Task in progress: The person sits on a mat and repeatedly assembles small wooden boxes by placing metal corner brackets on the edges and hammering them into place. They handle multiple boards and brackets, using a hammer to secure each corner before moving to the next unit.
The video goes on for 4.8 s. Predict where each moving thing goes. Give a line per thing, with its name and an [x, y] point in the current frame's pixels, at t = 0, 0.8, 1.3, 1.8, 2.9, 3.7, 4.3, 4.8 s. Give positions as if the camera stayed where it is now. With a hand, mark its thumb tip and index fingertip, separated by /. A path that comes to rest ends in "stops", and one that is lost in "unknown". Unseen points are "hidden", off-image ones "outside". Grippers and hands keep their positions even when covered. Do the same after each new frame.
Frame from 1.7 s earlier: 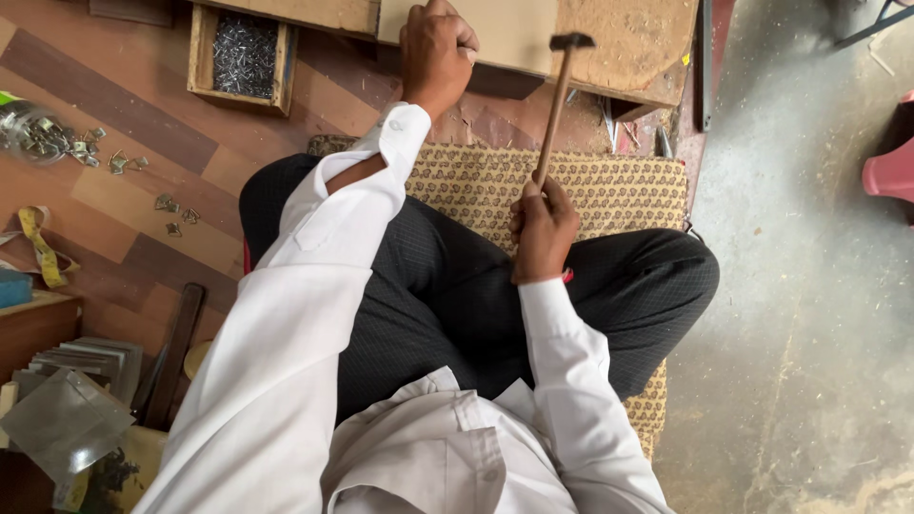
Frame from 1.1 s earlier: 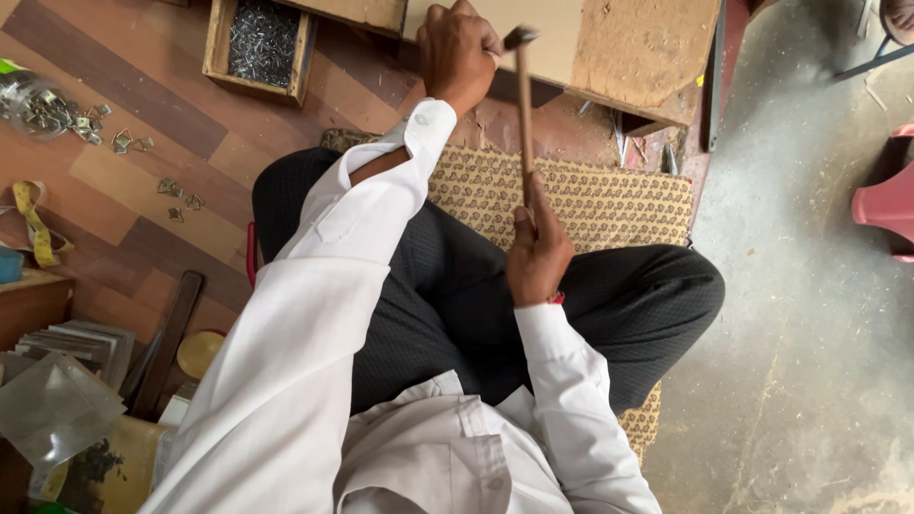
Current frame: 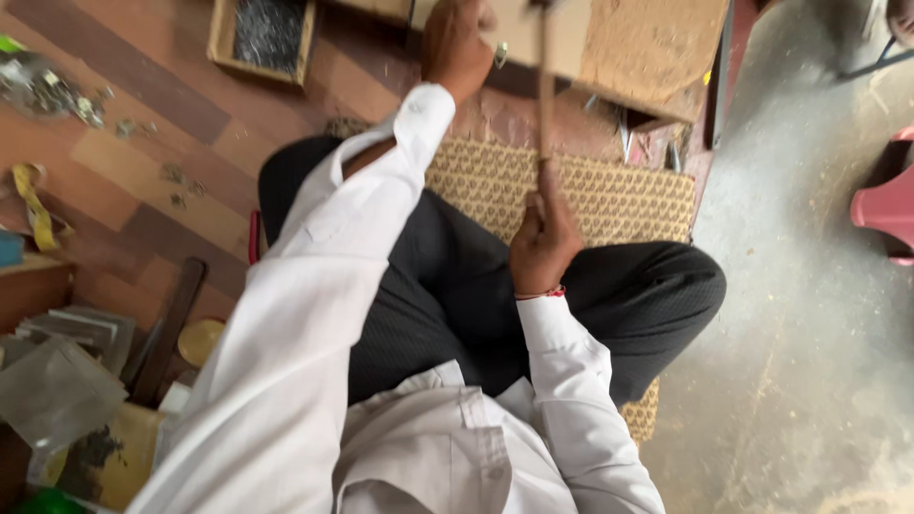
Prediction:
wooden-handled hammer: [546, 114] [541, 113] [606, 126] [585, 130] [519, 108] [592, 120] [581, 142] [581, 142]
tan fibreboard panel: [514, 23] [536, 3] [537, 0] outside [501, 8] outside outside outside
small metal hanger bracket: [501, 54] [501, 54] [501, 54] hidden [472, 40] [486, 24] hidden hidden
left hand: [476, 23]/[489, 8] [478, 30]/[496, 29] [488, 53]/[511, 10] [518, 46]/outside [447, 7]/[437, 26] outside [514, 97]/[530, 79] outside
right hand: [536, 191]/[556, 159] [540, 182]/[554, 148] [584, 175]/[595, 151] [560, 164]/[554, 154] [530, 167]/[543, 139] [564, 161]/[572, 145] [713, 91]/[695, 72] [675, 119]/[664, 110]

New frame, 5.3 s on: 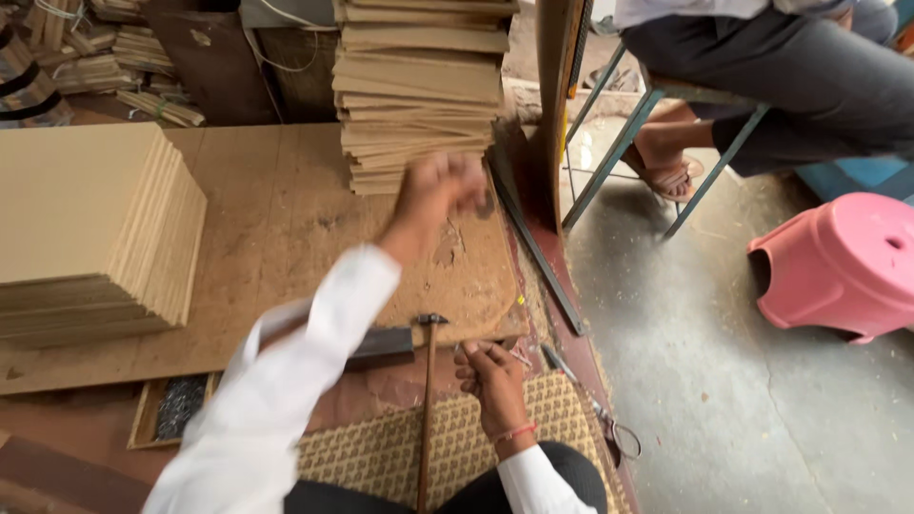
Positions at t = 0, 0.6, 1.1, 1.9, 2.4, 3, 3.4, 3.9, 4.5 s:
tan fibreboard panel: [57, 200] [57, 200] [57, 200] hidden hidden hidden [12, 212] [22, 225] [296, 281]
right hand: [473, 348]/[466, 347] [491, 349]/[489, 347] [489, 351]/[486, 351] [482, 357]/[480, 355] [480, 355]/[478, 353] [457, 369]/[461, 358] [446, 398]/[459, 343] [460, 373]/[473, 344] [485, 336]/[470, 314]

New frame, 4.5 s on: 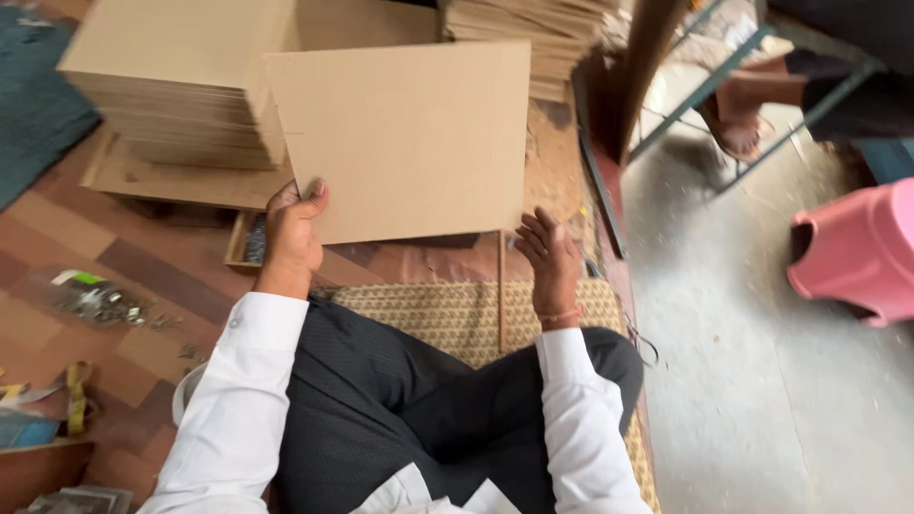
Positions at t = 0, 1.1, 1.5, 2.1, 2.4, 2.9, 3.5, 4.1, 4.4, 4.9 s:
tan fibreboard panel: [404, 140] [417, 175] [422, 180] [419, 172] [408, 165] [409, 185] stops
left hand: [323, 189]/[323, 172] [392, 206]/[363, 177] [382, 233]/[376, 212] [383, 222]/[378, 208] [370, 198]/[367, 184] [202, 301]/[196, 285] [182, 307]/[174, 292] [423, 260]/[427, 264] [423, 266]/[423, 272] [420, 254]/[410, 260]
right hand: [556, 229]/[540, 211] [473, 245]/[479, 226] [479, 241]/[484, 228] [481, 242]/[480, 222] [481, 246]/[485, 217] [426, 308]/[430, 293] [424, 311]/[431, 298] [438, 273]/[435, 271] stops

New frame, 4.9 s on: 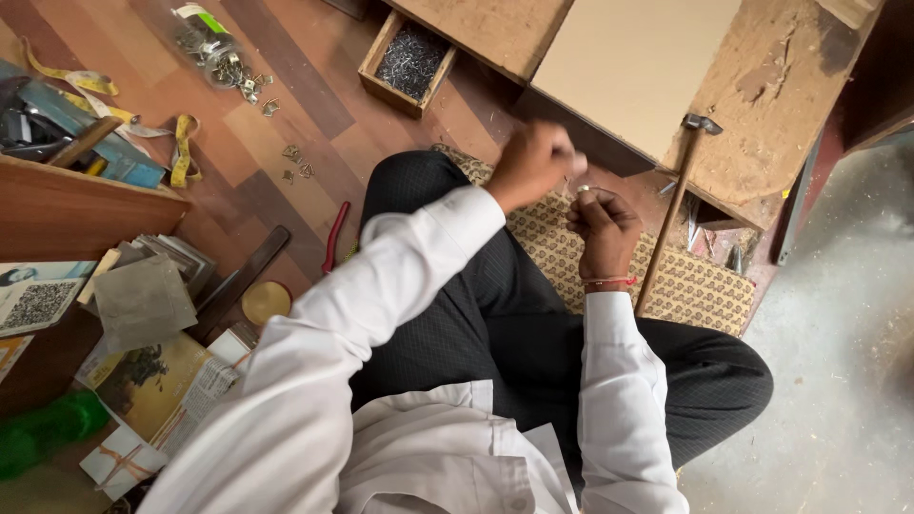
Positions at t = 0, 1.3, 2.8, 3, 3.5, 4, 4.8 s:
small metal hanger bracket: [583, 188] [596, 130] stops
left hand: [573, 156]/[558, 158] [398, 61]/[403, 54] [588, 123]/[593, 121] [591, 112]/[591, 110] [594, 116]/[597, 120] [594, 120]/[597, 120] [595, 119]/[594, 126]
right hand: [587, 193]/[582, 192] [598, 136]/[590, 137] [600, 138]/[589, 136] [600, 137]/[591, 136] [601, 137]/[593, 138] [599, 134]/[592, 138] [617, 151]/[616, 149]

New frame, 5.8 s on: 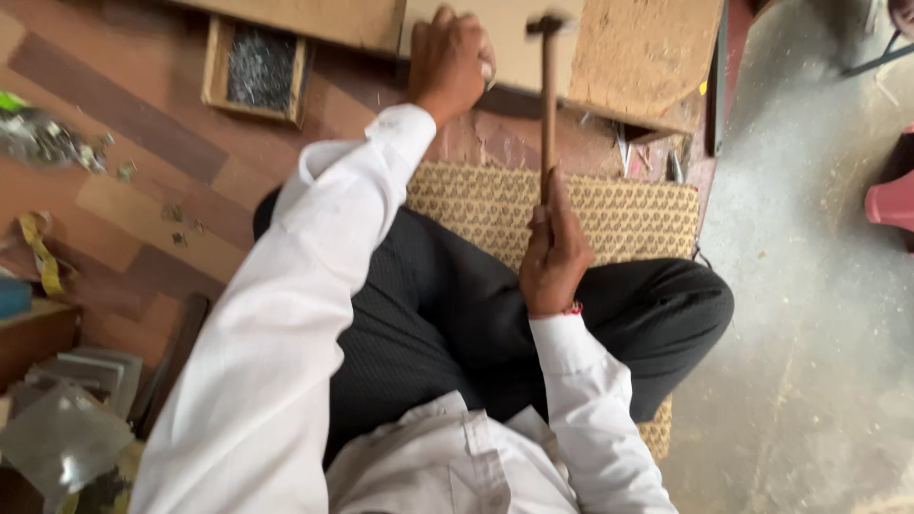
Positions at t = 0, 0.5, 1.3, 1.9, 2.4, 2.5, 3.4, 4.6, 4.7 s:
wooden-handled hammer: [548, 136] [543, 129] [553, 135] [510, 157] [531, 138] [513, 152] [584, 160] [593, 146] [593, 146]
left hand: [481, 62]/[484, 69] [486, 66]/[485, 70] [478, 63]/[484, 68] [458, 63]/[465, 64] [464, 48]/[466, 30] [465, 51]/[466, 36] [266, 74]/[267, 68] [261, 72]/[263, 61] [261, 71]/[264, 59]
right hand: [539, 209]/[553, 173] [540, 203]/[555, 170] [545, 203]/[561, 169] [522, 205]/[533, 173] [525, 209]/[530, 176] [525, 209]/[530, 176] [582, 175]/[581, 156] [485, 91]/[479, 95] [485, 91]/[480, 94]

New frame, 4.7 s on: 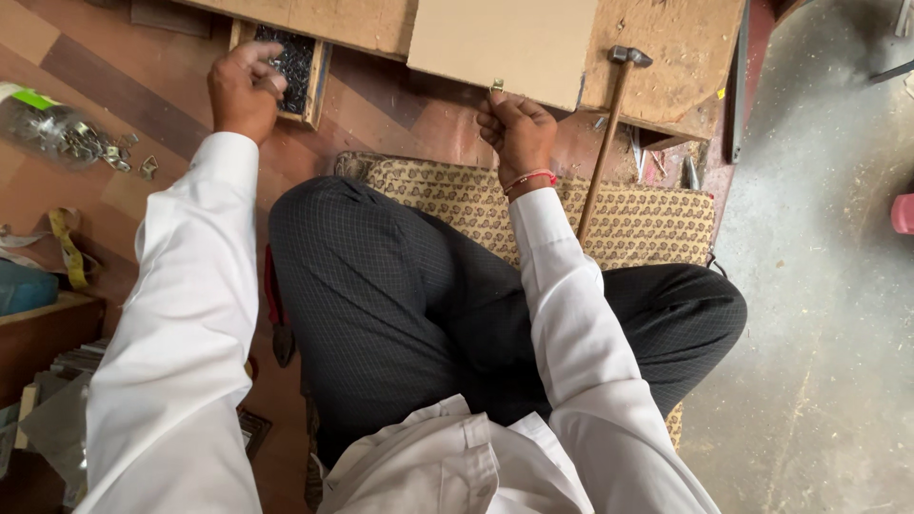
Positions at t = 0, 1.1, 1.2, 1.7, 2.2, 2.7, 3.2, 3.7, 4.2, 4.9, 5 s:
wooden-handled hammer: [603, 151] [603, 151] [603, 151] [599, 150] [532, 174] [566, 157] [563, 152] [538, 162] [626, 152] [610, 162] [609, 158]
left hand: [279, 74]/[282, 62] [490, 71]/[492, 75] [490, 71]/[492, 75] [495, 75]/[493, 82] [499, 78]/[497, 81] [491, 70]/[494, 72] [485, 57]/[480, 65] [478, 62]/[484, 69] [499, 104]/[517, 39] outside/[438, 18] [430, 35]/[435, 41]
right hand: [498, 95]/[492, 98] [516, 113]/[516, 106] [564, 147]/[571, 134] [571, 192]/[566, 182] [544, 243]/[557, 204] [553, 242]/[576, 210] [551, 242]/[566, 212] [542, 238]/[555, 205] [603, 197]/[615, 169] [585, 189]/[594, 167] [584, 189]/[593, 167]

